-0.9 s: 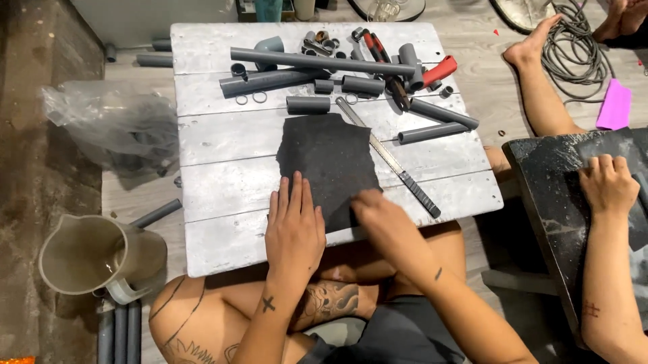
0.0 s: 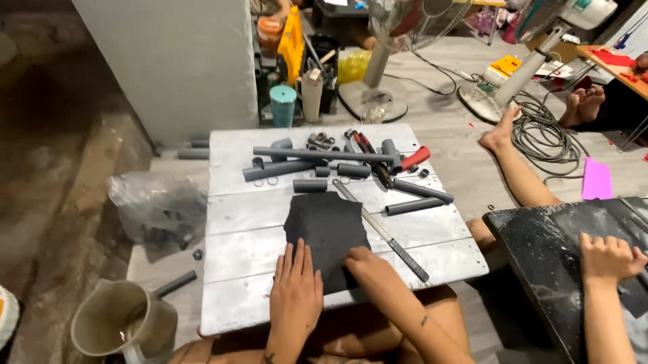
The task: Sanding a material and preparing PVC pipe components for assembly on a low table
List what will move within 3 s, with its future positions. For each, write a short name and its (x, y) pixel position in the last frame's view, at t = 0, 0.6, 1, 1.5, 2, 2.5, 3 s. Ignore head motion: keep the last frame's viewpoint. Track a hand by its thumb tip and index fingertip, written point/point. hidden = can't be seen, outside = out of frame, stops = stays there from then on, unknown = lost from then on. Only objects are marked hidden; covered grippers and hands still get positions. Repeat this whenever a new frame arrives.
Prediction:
small thin gray PVC ring: hidden (325, 229) (326, 228) (361, 272) (322, 249) (338, 258) (355, 268)
right hand: (348, 280)/(346, 275) (346, 304)/(344, 286) (321, 264)/(326, 239) (357, 299)/(358, 274) (328, 281)/(321, 255) (335, 292)/(325, 266) (363, 295)/(354, 272)

